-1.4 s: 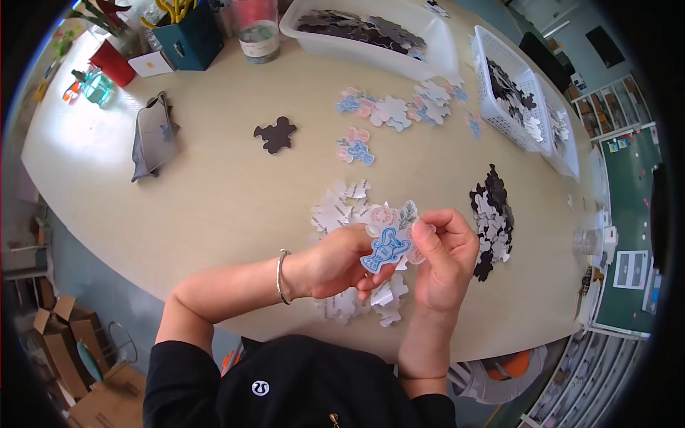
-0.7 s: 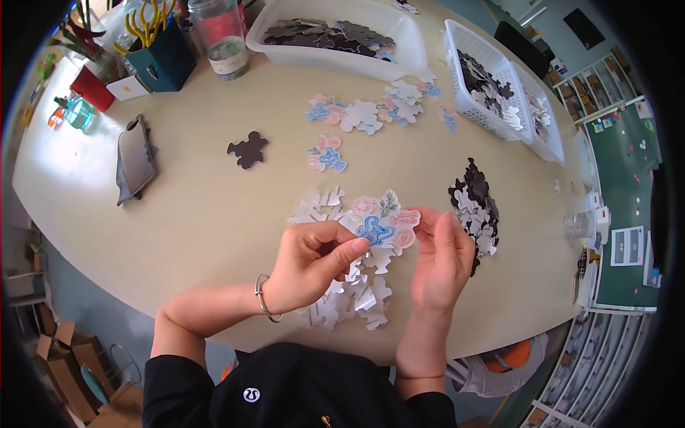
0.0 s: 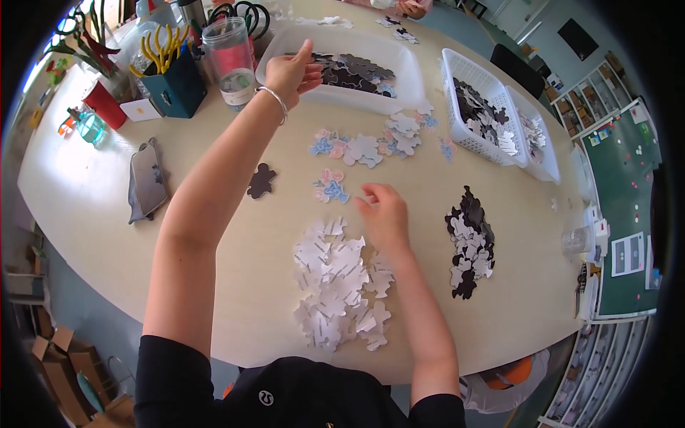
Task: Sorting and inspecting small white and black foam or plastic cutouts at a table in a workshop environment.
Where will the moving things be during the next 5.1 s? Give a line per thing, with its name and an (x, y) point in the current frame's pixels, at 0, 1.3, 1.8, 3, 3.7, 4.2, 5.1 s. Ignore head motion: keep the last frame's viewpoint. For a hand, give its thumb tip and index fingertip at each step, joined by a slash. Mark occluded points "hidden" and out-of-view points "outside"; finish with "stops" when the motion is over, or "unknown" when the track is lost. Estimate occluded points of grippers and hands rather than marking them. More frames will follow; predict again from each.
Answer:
pink and blue floral cutout with white back: (331, 187) (354, 219) (353, 245) (365, 276) (364, 279) stops
black die-cut backing piece: hidden hidden (475, 205) (378, 268) (371, 274) (370, 277) (373, 270)
left hand: (312, 45)/(314, 60) (356, 202)/(372, 204) (373, 251)/(384, 249) (372, 286)/(391, 250) (367, 286)/(388, 252) (361, 291)/(385, 260) (354, 291)/(372, 242)
right hand: (358, 200)/(366, 187) (431, 204)/(434, 205) (488, 200)/(485, 209) (366, 269)/(383, 275) (372, 275)/(378, 277) (372, 277)/(378, 278) (370, 286)/(374, 277)

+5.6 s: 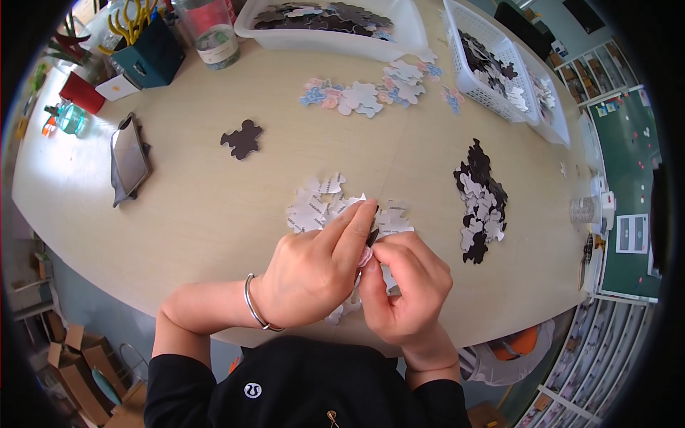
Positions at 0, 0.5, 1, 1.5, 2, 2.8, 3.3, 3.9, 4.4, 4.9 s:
pink and blue floral cutout with white back: (366, 253) (362, 252) (358, 248) (354, 249) (355, 250) (357, 254) (356, 256) (356, 257) stops
black die-cut backing piece: (372, 235) (373, 237) (366, 229) (367, 230) (365, 240) (367, 246) (365, 249) (366, 249) stops
left hand: (352, 253)/(367, 203) (356, 262)/(379, 214) (346, 240)/(365, 191) (343, 241)/(377, 200) (343, 254)/(381, 215) (346, 266)/(380, 227) (348, 266)/(381, 228) unknown
right hand: (369, 257)/(374, 248) (373, 255)/(378, 252) (367, 247)/(375, 242) (367, 243)/(372, 241) (363, 250)/(371, 246) (357, 257)/(374, 254) (359, 257)/(372, 254) unknown

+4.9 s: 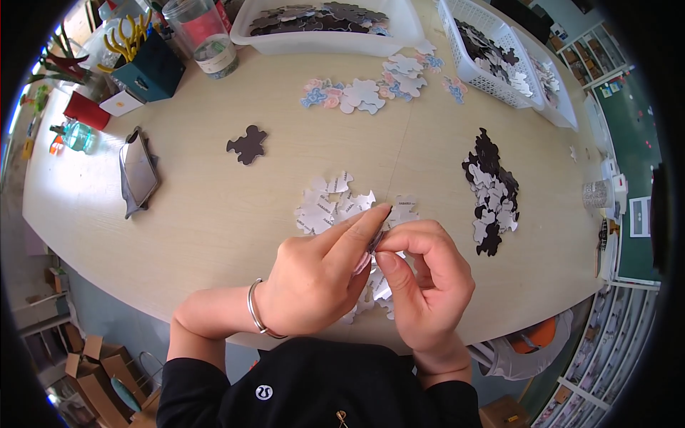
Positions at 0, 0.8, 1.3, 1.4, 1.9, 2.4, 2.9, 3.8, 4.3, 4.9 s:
pink and blue floral cutout with white back: (363, 259) (359, 257) (355, 256) (356, 256) (355, 255) (355, 244) (352, 267) (359, 262) (365, 273) (351, 228)
black die-cut backing piece: (375, 241) (369, 233) (366, 234) (366, 234) (365, 234) (390, 233) (380, 258) (380, 266) (376, 276) (392, 236)
left hand: (358, 260)/(382, 207) (349, 233)/(367, 185) (351, 241)/(373, 193) (351, 238)/(370, 192) (350, 239)/(374, 190) (378, 266)/(400, 212) (353, 281)/(394, 234) (353, 287)/(397, 249) (349, 295)/(397, 257) (371, 263)/(402, 223)
right hand: (374, 257)/(383, 248) (373, 255)/(378, 248) (365, 258)/(377, 248) (366, 256)/(378, 246) (376, 251)/(381, 243) (381, 249)/(401, 238) (395, 251)/(403, 239) (405, 272)/(400, 260) (398, 257)/(392, 249) (401, 273)/(403, 268)

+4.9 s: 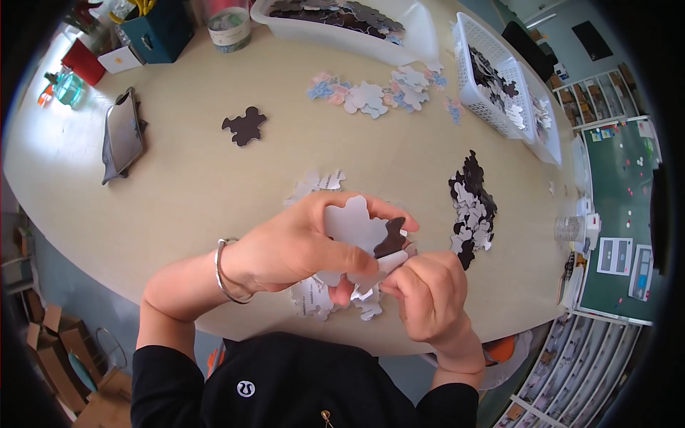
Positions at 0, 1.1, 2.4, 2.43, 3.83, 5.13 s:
pink and blue floral cutout with white back: (354, 228) (337, 212) (331, 185) (330, 181) (353, 204) (362, 233)
black die-cut backing piece: (390, 241) (374, 208) (363, 213) (363, 209) (384, 223) (369, 240)
white peel-off liner paper: (380, 272) (383, 220) (413, 163) (407, 164) stops
left hand: (372, 264)/(403, 230) (357, 210)/(374, 185) (350, 208)/(368, 192) (351, 206)/(368, 189) (336, 155)/(376, 186) (378, 246)/(390, 216)
right hand: (390, 276)/(396, 273) (345, 254)/(378, 236) (426, 203)/(436, 190) (417, 212)/(430, 198) (408, 225)/(409, 223) (396, 239)/(397, 236)

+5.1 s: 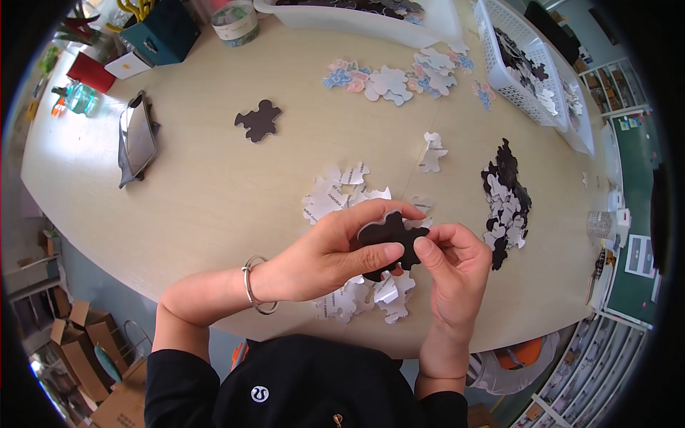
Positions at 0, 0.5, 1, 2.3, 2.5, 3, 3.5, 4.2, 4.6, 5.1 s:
pink and blue floral cutout with white back: (383, 235) (383, 236) (384, 237) (378, 235) (377, 232) (373, 232) (375, 238) (370, 221) (375, 236) (384, 213)
black die-cut backing piece: (391, 243) (391, 245) (388, 243) (380, 237) (378, 233) (374, 233) (377, 239) (371, 222) (375, 238) (384, 213)
left hand: (400, 252)/(415, 215) (394, 235)/(414, 216) (388, 226)/(413, 217) (365, 205)/(404, 207) (375, 214)/(405, 206) (386, 232)/(405, 209) (387, 237)/(401, 195) (379, 215)/(398, 195) (378, 197)/(374, 212) (383, 238)/(387, 195)
right hand: (421, 241)/(422, 237) (421, 240)/(420, 238) (414, 240)/(417, 241) (405, 231)/(414, 236) (406, 227)/(412, 233) (402, 226)/(408, 233) (438, 237)/(454, 221) (406, 221)/(409, 207) (401, 216)/(406, 215) (423, 191)/(414, 196)

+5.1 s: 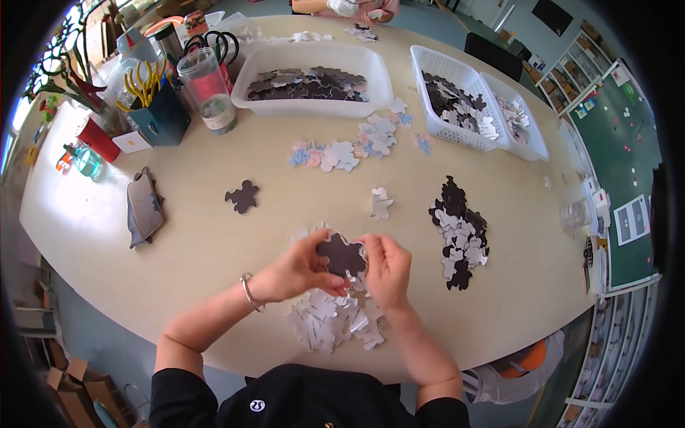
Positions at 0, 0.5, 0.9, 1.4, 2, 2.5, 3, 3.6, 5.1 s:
white peel-off liner paper: (381, 203) (363, 220) (362, 254) hidden hidden hidden hidden hidden hidden
pink and blue floral cutout with white back: (306, 155) (306, 155) (310, 157) (310, 160) (346, 254) (344, 257) (336, 254) (338, 271) (338, 285)
black die-cut backing piece: hidden hidden hidden hidden (440, 216) (422, 212) (428, 223) (408, 229) (408, 229)
left hand: (341, 273)/(342, 241) (292, 88)/(277, 75) (312, 173)/(308, 151) (301, 164)/(302, 155) (343, 252)/(352, 239) (361, 270)/(370, 265) (359, 264)/(366, 257) (371, 285)/(372, 270) (356, 283)/(371, 255)
right hand: (370, 234)/(366, 240) (363, 231)/(366, 224) (355, 270)/(362, 250) (423, 238)/(433, 229) (456, 212)/(461, 212) (425, 206)/(432, 204) (439, 226)/(435, 214) (373, 269)/(379, 239) (366, 278)/(379, 275)

